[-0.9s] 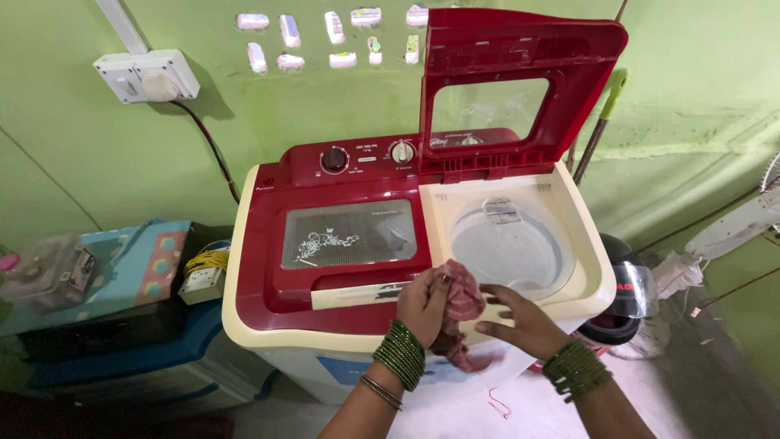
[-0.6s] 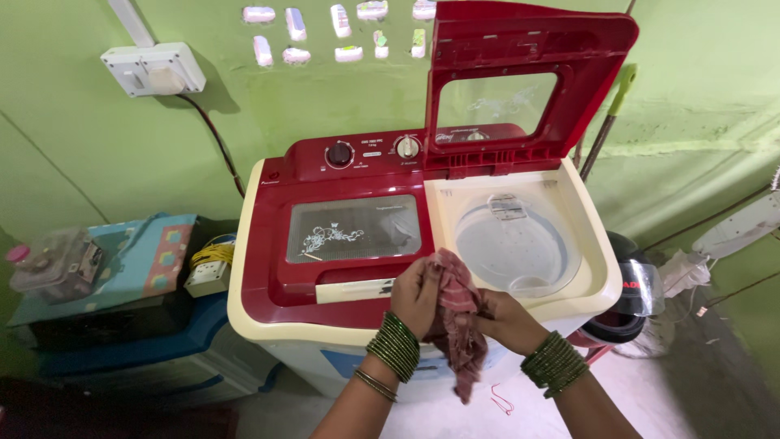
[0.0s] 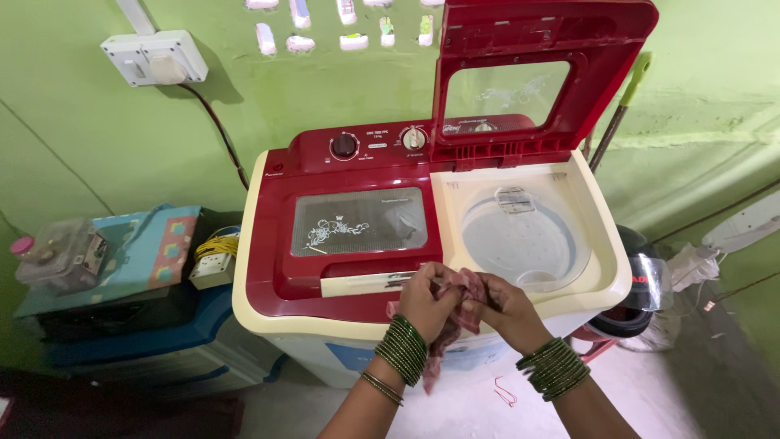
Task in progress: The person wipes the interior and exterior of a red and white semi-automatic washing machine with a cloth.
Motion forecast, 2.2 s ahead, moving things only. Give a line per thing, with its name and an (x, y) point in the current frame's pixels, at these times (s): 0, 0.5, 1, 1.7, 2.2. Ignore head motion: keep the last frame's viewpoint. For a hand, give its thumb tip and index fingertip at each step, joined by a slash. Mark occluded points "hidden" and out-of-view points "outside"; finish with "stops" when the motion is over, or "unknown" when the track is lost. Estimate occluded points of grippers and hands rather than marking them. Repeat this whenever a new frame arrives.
pinkish-red cloth: (458, 312) (475, 338) (538, 322) (469, 310) (527, 349)
left hand: (457, 287)/(449, 281) (472, 311)/(470, 289) (431, 309)/(429, 289) (439, 315)/(427, 281) (440, 317)/(430, 284)
right hand: (469, 305)/(466, 275) (529, 289)/(512, 292) (558, 283)/(548, 274) (475, 334)/(470, 316) (534, 304)/(522, 299)

